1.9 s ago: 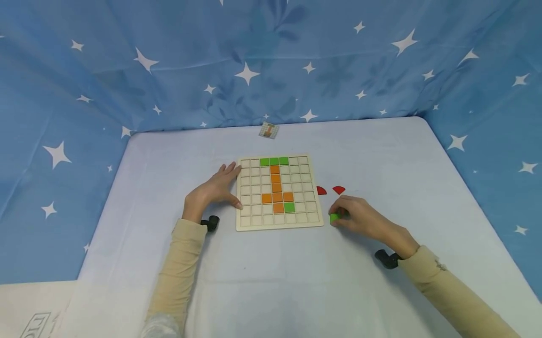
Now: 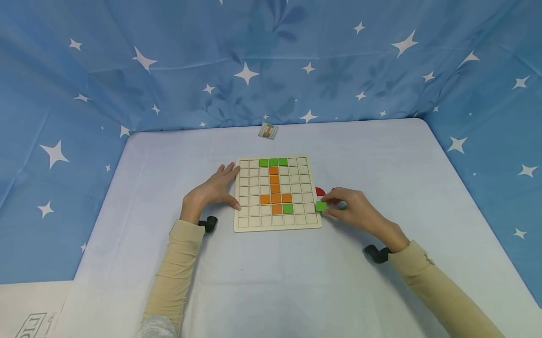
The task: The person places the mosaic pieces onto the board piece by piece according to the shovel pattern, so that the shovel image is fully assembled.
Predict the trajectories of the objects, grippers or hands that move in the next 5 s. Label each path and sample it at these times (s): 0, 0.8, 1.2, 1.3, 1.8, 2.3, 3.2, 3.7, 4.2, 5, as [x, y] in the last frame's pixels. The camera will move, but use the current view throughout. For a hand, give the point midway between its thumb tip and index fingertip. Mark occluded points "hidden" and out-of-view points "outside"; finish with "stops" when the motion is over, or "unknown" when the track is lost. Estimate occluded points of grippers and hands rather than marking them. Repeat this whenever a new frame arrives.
green square tile: [321, 207] [298, 205] [288, 205] [286, 205] [275, 208] [268, 208] stops
right hand: [328, 209] [304, 207] [294, 207] [293, 208] [281, 210] [272, 210] [269, 212] [280, 212] [305, 211] [336, 213]

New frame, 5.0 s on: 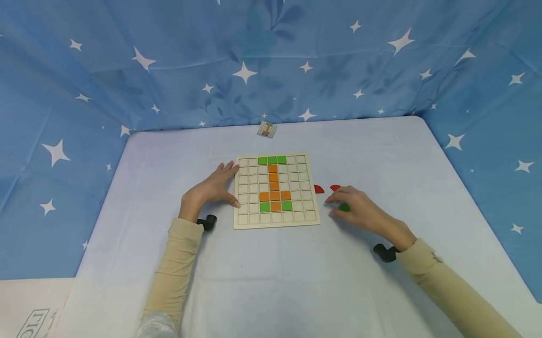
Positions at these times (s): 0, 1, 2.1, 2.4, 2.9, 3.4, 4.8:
green square tile: [344, 207] [344, 211] [330, 210] [326, 209] [310, 208] [298, 211] [276, 217]
right hand: [334, 210] [347, 214] [338, 212] [333, 211] [318, 210] [304, 213] [281, 220]

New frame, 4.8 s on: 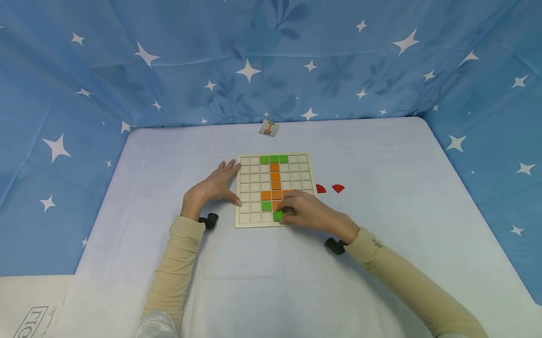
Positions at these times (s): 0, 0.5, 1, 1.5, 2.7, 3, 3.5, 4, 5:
red quarter-circle tile: [321, 189] [321, 189] [321, 189] [321, 189] [321, 189] [320, 189] [320, 189] [321, 187] [303, 186]
right hand: [283, 219] [283, 220] [287, 218] [300, 211] [330, 189] [325, 189] [325, 190] [324, 190] [307, 187]

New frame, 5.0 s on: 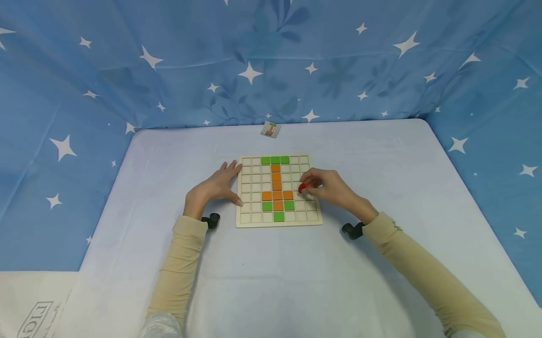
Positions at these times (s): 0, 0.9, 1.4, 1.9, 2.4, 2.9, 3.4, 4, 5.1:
red quarter-circle tile: [303, 187] [282, 203] [274, 211] [270, 216] stops
right hand: [307, 187] [283, 200] [275, 209] [270, 214] [268, 217] [268, 219] [277, 212] [300, 199] [337, 191]

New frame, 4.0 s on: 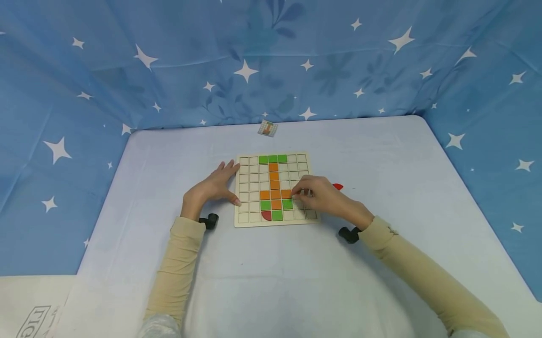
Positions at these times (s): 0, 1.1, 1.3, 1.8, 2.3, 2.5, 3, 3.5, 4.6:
red quarter-circle tile: [338, 186] [337, 186] [337, 186] [338, 187] [336, 187] [336, 187] [329, 189] [320, 194] hidden
right hand: [298, 198] [336, 188] [338, 188] [340, 189] [338, 192] [337, 191] [333, 192] [324, 196] unknown

